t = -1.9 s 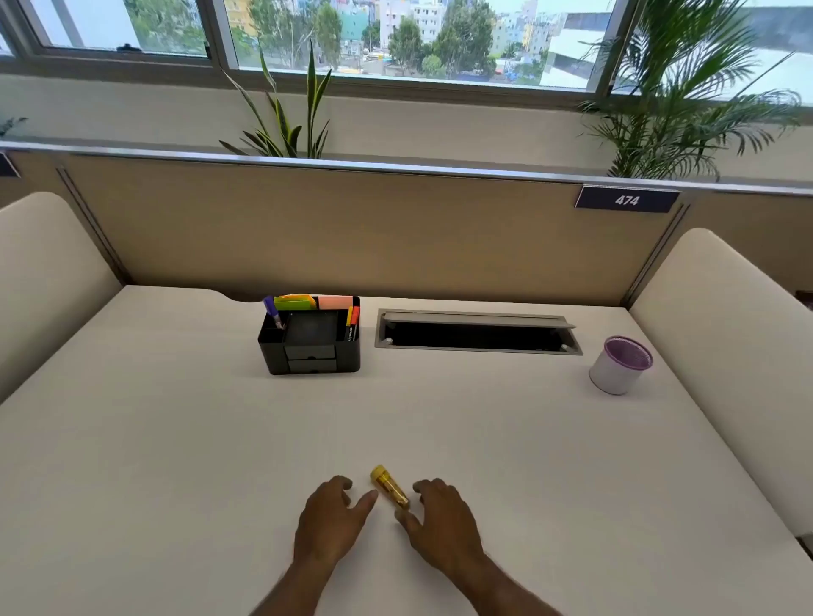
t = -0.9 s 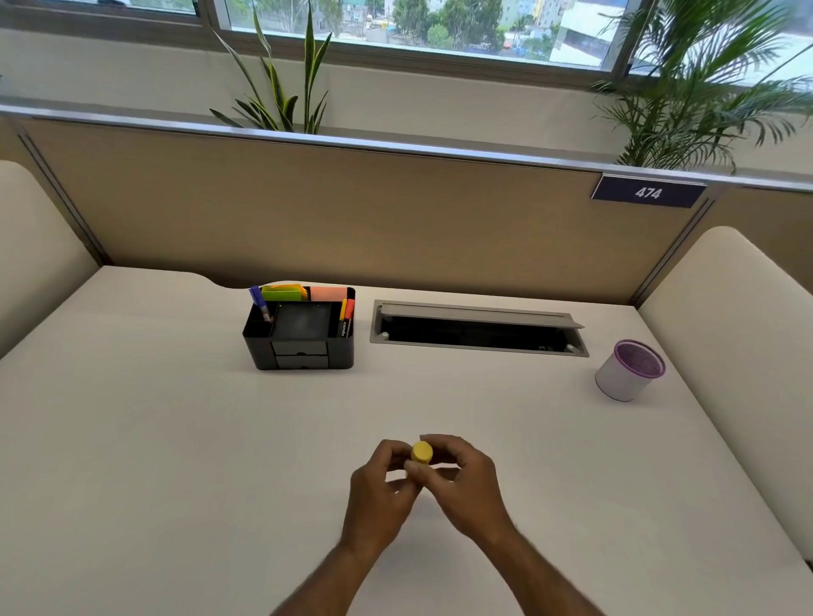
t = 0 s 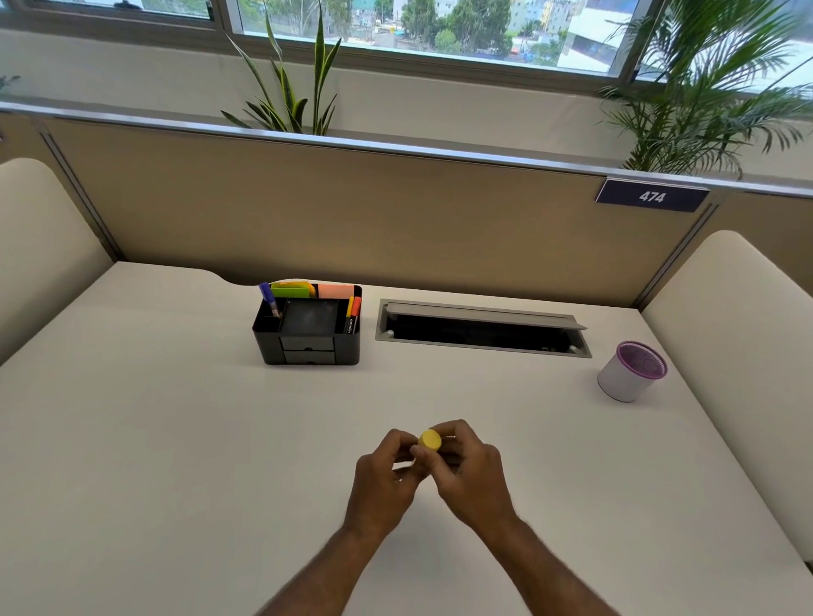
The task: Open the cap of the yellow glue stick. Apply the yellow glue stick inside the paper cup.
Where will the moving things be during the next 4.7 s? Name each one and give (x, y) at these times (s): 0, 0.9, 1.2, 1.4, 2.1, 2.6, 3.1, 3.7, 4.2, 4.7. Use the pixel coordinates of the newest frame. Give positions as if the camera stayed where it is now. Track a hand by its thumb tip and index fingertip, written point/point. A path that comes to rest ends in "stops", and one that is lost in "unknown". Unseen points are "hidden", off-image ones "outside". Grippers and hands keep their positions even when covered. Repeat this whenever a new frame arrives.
translucent yellow glue stick tube: hidden (381, 449) (385, 451) (399, 452) (535, 416) (661, 365) (650, 358) (652, 353) (661, 348) (662, 350)
yellow glue stick cap: (431, 439) (414, 509) (411, 508) (411, 510) hidden hidden hidden hidden hidden hidden
left hand: (431, 461)/(420, 451) (390, 465)/(377, 450) (395, 469)/(382, 452) (413, 469)/(400, 451) (534, 433)/(517, 411) (554, 452)/(534, 395) (562, 457)/(539, 397) stops
right hand: (418, 449)/(430, 437) (393, 526)/(414, 504) (387, 525)/(409, 494) (410, 497)/(427, 465) (526, 432)/(532, 409) (659, 375)/(661, 363) (649, 353)/(660, 340) (655, 347)/(673, 332) (655, 347)/(681, 324) (658, 350)/(677, 332)

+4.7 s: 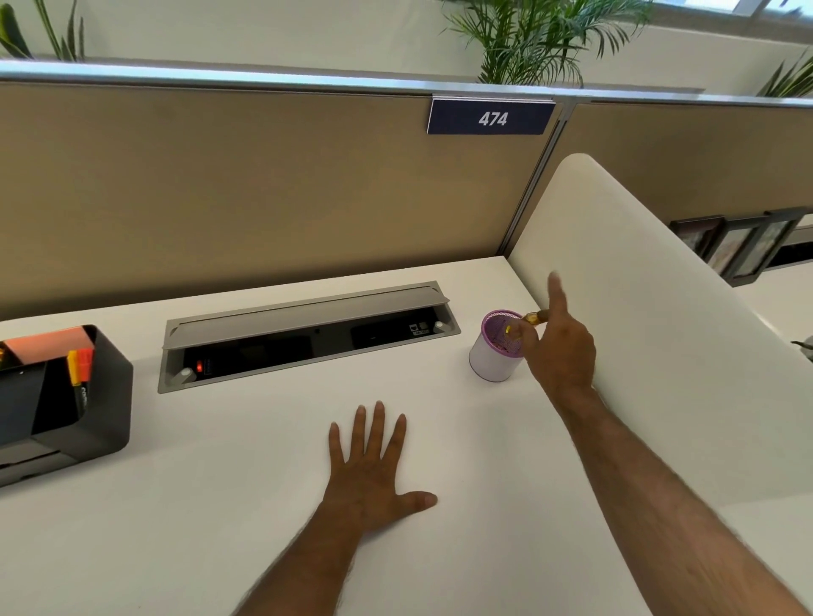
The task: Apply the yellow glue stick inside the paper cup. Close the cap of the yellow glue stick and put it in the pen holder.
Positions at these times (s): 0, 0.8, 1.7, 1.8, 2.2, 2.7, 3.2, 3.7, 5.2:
translucent yellow glue stick tube: (528, 321) (510, 323) (517, 315) (517, 318) (518, 311) (507, 315) (503, 307) (515, 320) (474, 332)
left hand: (435, 494)/(398, 413) (529, 330)/(521, 307) (506, 323)/(515, 306) (504, 324)/(514, 308) (509, 319)/(514, 311) (494, 322)/(497, 301) (505, 324)/(514, 269) (519, 335)/(509, 260) (473, 335)/(463, 315)
right hand: (524, 323)/(541, 294) (510, 332)/(497, 328) (511, 327)/(509, 312) (508, 328)/(505, 314) (507, 323)/(507, 311) (519, 337)/(525, 321) (525, 333)/(528, 328) (551, 340)/(537, 294) (483, 351)/(491, 319)

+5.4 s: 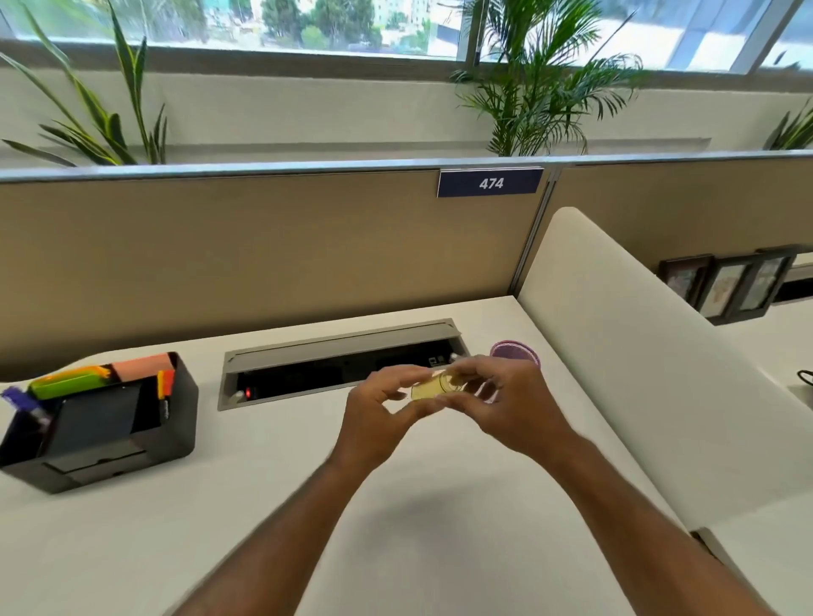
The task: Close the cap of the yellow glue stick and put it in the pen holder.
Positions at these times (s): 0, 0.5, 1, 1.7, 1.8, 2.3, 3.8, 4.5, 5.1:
translucent yellow glue stick tube: (434, 386) (259, 494) (169, 576) (202, 548) (203, 555) (194, 571) (124, 549) outside hidden
yellow glue stick cap: hidden outside outside outside outside outside (91, 554) outside outside
left hand: (438, 403)/(431, 373) (277, 518)/(267, 488) (198, 592)/(182, 574) (231, 566)/(218, 540) (231, 567)/(221, 539) (224, 573)/(211, 532) (172, 549)/(134, 506) (120, 560)/(98, 513) (119, 554)/(95, 509)
right hand: (440, 396)/(446, 368) (282, 557)/(305, 519) outside (154, 552)/(183, 532) (156, 558)/(179, 538) (177, 571)/(182, 516) (134, 527)/(145, 492) outside/(21, 416) outside/(27, 441)

